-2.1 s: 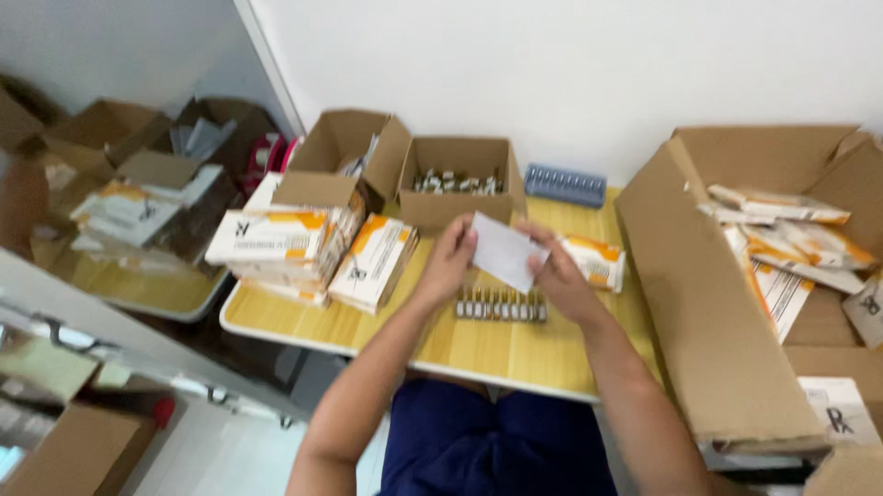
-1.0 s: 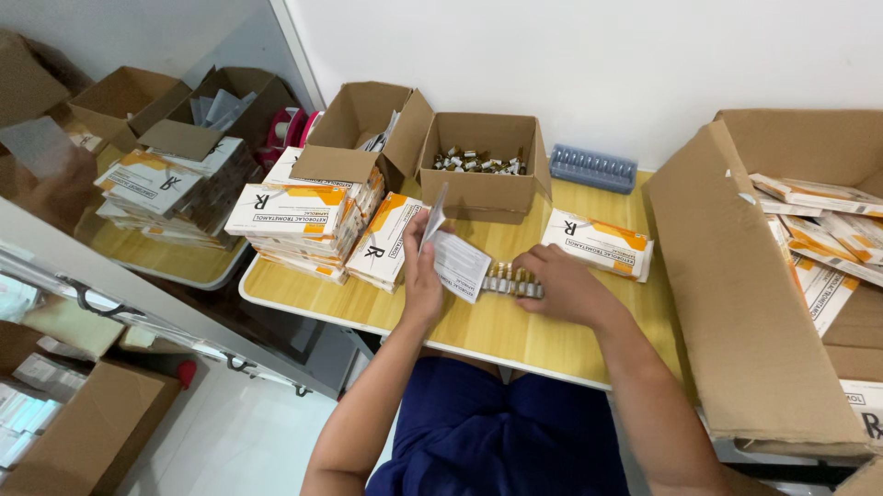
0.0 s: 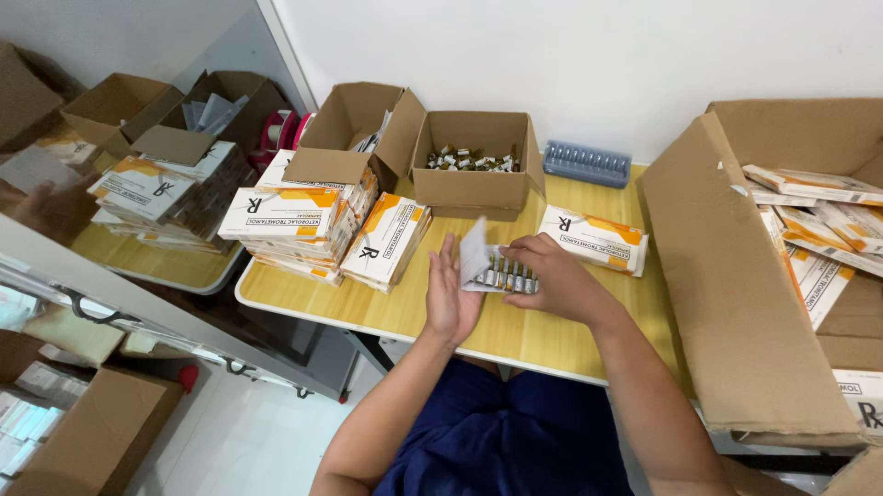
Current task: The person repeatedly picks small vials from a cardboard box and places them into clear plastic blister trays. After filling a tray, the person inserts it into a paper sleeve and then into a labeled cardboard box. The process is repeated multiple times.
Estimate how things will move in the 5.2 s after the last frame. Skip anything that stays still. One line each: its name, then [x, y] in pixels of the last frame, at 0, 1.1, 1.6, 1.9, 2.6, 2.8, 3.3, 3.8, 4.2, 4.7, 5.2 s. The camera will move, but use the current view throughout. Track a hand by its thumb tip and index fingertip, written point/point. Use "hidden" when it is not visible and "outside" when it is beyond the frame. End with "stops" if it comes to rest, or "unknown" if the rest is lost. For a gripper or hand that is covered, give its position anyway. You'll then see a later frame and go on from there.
folded white paper leaflet: [476, 259] [487, 270] [483, 268] [486, 269] [602, 209] [606, 209] [569, 228] [563, 232] [562, 253] [560, 243] [556, 261]
clear blister tray full of vials: [504, 276] [516, 280] [522, 269] [522, 278] [615, 219] [620, 220] [584, 239] [581, 244] [580, 263] [578, 255] [573, 271]
white and orange Rx medicine carton: [595, 240] [595, 240] [595, 240] [595, 240] [611, 240] [610, 247] [513, 296] [514, 296] [516, 296] [509, 299] [507, 297]
left hand: [430, 254]/[457, 233] [479, 265]/[487, 259] [479, 264]/[478, 253] [485, 265]/[477, 247] [570, 248]/[562, 223] [592, 269]/[589, 221] [505, 315]/[515, 265] [513, 315]/[530, 300] stops
right hand: [511, 303]/[506, 256] [508, 309]/[513, 257] [512, 305]/[518, 239] [508, 309]/[505, 246] [600, 241]/[620, 210] [602, 239]/[623, 210] [574, 259]/[587, 227] [570, 262]/[579, 230] [578, 286]/[577, 251] [574, 272]/[572, 244] [580, 284]/[565, 258]

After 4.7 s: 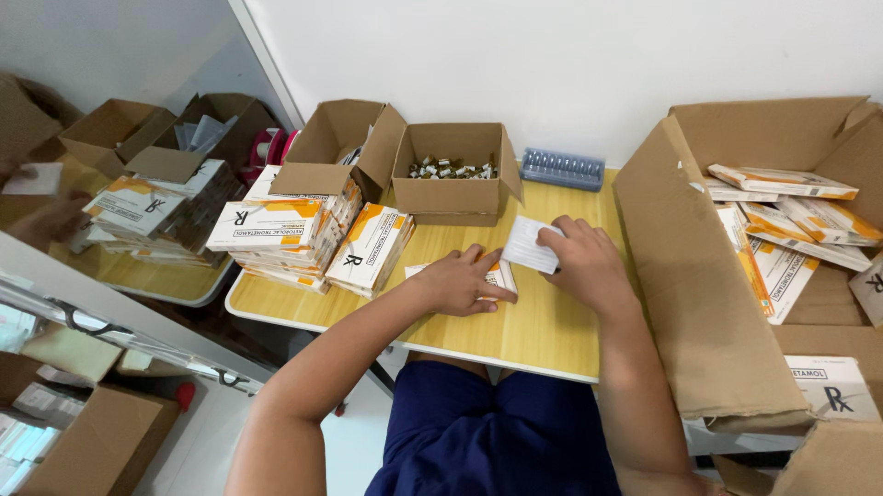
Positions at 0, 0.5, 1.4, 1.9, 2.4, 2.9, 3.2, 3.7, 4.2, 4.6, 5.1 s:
folded white paper leaflet: [533, 244] [530, 261] [510, 279] hidden hidden hidden hidden hidden hidden hidden hidden
clear blister tray full of vials: [539, 249] [539, 265] [537, 280] hidden hidden hidden hidden hidden hidden hidden hidden
white and orange Rx medicine carton: [461, 282] [461, 281] [455, 282] [488, 233] [496, 232] [489, 230] [497, 225] [498, 227] [500, 228] [497, 228] [509, 231]
left hand: [498, 309]/[515, 303] [494, 311]/[512, 304] [487, 313]/[501, 251] [519, 259]/[490, 186] [531, 244]/[485, 198] [529, 240]/[482, 198] [533, 232]/[486, 195] [539, 237]/[488, 192] [538, 237]/[488, 192] [537, 231]/[482, 190] [541, 247]/[503, 191]
right hand: [547, 271]/[543, 244] [554, 282]/[538, 258] [553, 264]/[561, 252] [530, 233]/[530, 212] [522, 222]/[521, 211] [516, 221]/[515, 212] [523, 215]/[522, 209] [522, 216]/[527, 209] [515, 211]/[529, 212] [509, 222]/[519, 219] [524, 234]/[521, 214]

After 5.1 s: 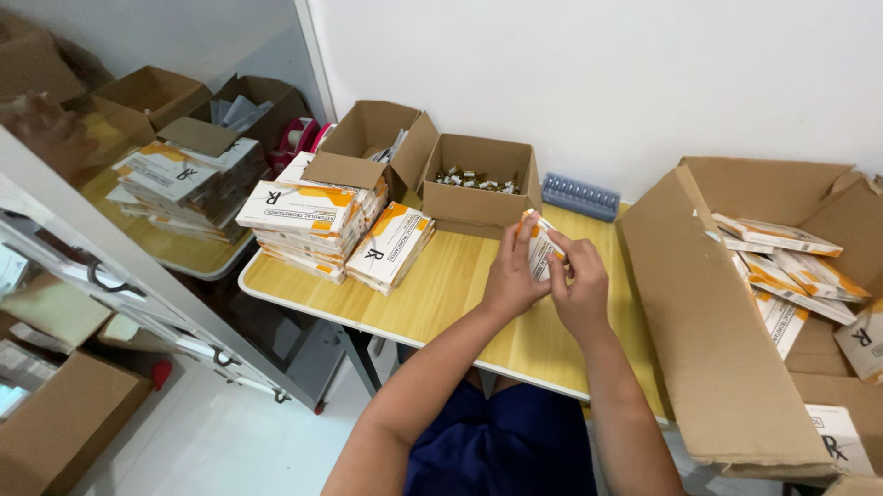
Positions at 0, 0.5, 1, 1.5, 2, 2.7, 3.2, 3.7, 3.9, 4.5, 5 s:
white and orange Rx medicine carton: [542, 248] [419, 234] [385, 245] stops
white and orange Rx medicine carton: [861, 340] [861, 340] [861, 340] [861, 340] outside [528, 283] [488, 278] [555, 271] [557, 265] stops
clear plastic blister tray: hidden hidden hidden hidden hidden hidden [576, 192] [586, 200] [581, 213] [574, 218] [619, 161]
bluish stack of plastic blister trays: [579, 196] [579, 196] [579, 196] [579, 196] [579, 196] [579, 196] [573, 195] [585, 204] [581, 214] [575, 222] [583, 196]
left hand: [562, 270]/[533, 211] [447, 255]/[428, 207] [408, 239]/[401, 219] [665, 306]/[681, 279] [796, 380]/[796, 352] [553, 300]/[513, 244] [507, 308]/[512, 253] [575, 297]/[590, 280] [584, 284]/[600, 272] [595, 279]/[580, 237] [604, 279]/[582, 236]
right hand: [550, 255]/[550, 235] [541, 262]/[567, 224] [508, 285]/[517, 248] [729, 88]/[754, 64] outside [549, 289]/[558, 281] [585, 191]/[583, 192] [591, 218]/[593, 218] [588, 230]/[593, 231] [584, 228]/[588, 227] [640, 169]/[636, 172]

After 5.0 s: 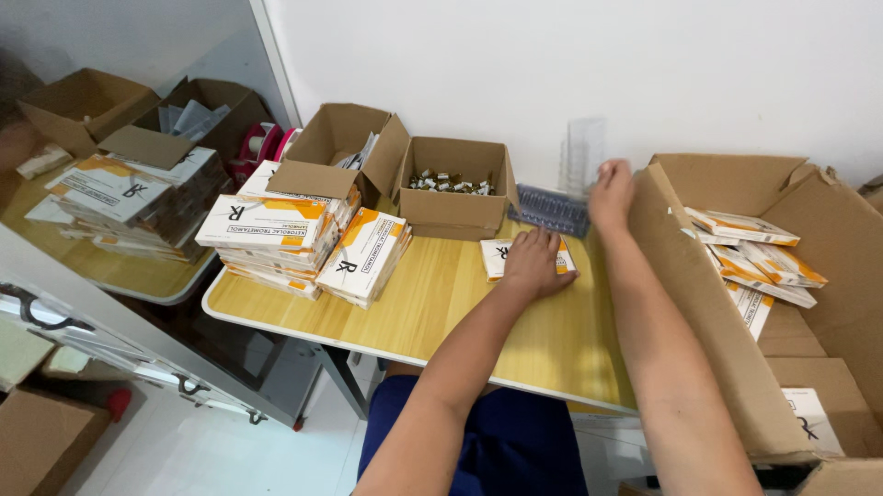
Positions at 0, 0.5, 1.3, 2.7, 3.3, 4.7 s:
white and orange Rx medicine carton: [527, 258] [542, 233] stops
clear plastic blister tray: [585, 156] [543, 184] [461, 281] stops
small amber vial with white label: hidden hidden hidden [460, 165] [433, 280] [441, 285]
small amber vial with white label: hidden hidden hidden hidden [402, 225] [426, 289]
left hand: [576, 274]/[552, 232] [535, 261]/[499, 217] [460, 176]/[453, 163] [439, 178]/[437, 175] [396, 218]/[398, 208] [428, 294]/[428, 281]
right hand: [606, 163]/[602, 166] [565, 191]/[563, 191] [498, 190]/[498, 183] [463, 155]/[459, 149] [431, 270]/[429, 272] [451, 270]/[442, 271]

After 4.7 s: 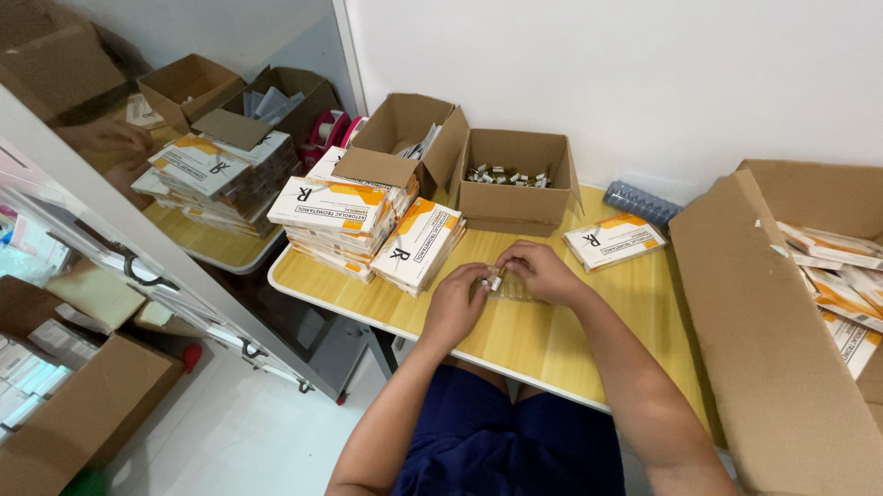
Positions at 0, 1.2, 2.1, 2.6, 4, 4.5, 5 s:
small amber vial with white label: hidden hidden hidden hidden [503, 242] [512, 275] [504, 275]
small amber vial with white label: hidden hidden hidden hidden [484, 244] [494, 268] [510, 274]
left hand: [486, 287]/[487, 275] [486, 284]/[491, 274] [503, 178]/[504, 175] [500, 170]/[500, 170] [493, 233]/[496, 228] [504, 274]/[502, 257] [502, 275]/[502, 263]
right hand: [510, 267]/[501, 266] [501, 289]/[503, 286] [523, 181]/[524, 186] [522, 168]/[523, 174] [511, 250]/[510, 237] [514, 264]/[511, 263] [512, 266]/[511, 260]

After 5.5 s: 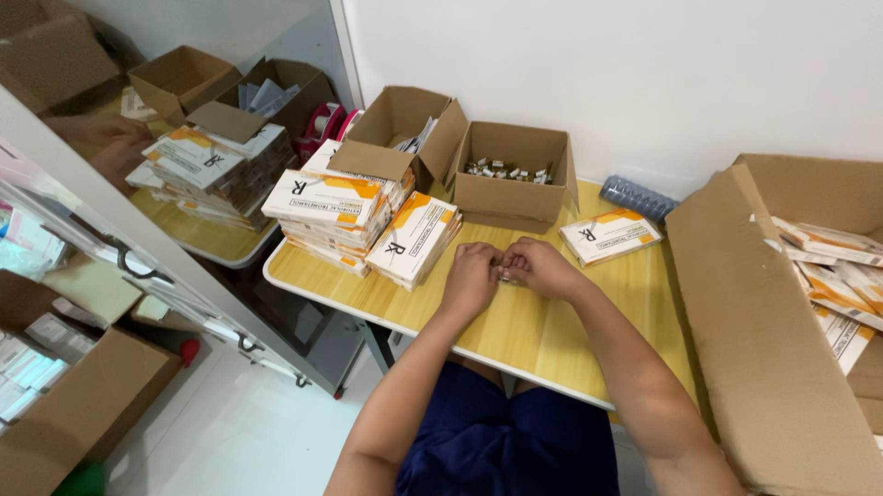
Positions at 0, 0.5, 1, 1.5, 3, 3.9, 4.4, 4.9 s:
small amber vial with white label: hidden hidden hidden [551, 146] [515, 240] [513, 279] stops
small amber vial with white label: hidden hidden hidden hidden [489, 241] [523, 278] stops
left hand: [499, 268]/[501, 257] [496, 184]/[497, 179] [499, 180]/[499, 182] [518, 164]/[509, 160] [502, 233]/[501, 231] [514, 265]/[514, 251] [507, 171]/[510, 165] [503, 183]/[503, 179]
right hand: [509, 277]/[509, 266] [531, 174]/[532, 167] [520, 185]/[522, 191] [535, 151]/[534, 149] [523, 252]/[522, 242] [524, 280]/[526, 269] [543, 197]/[546, 191] [527, 187]/[521, 186]

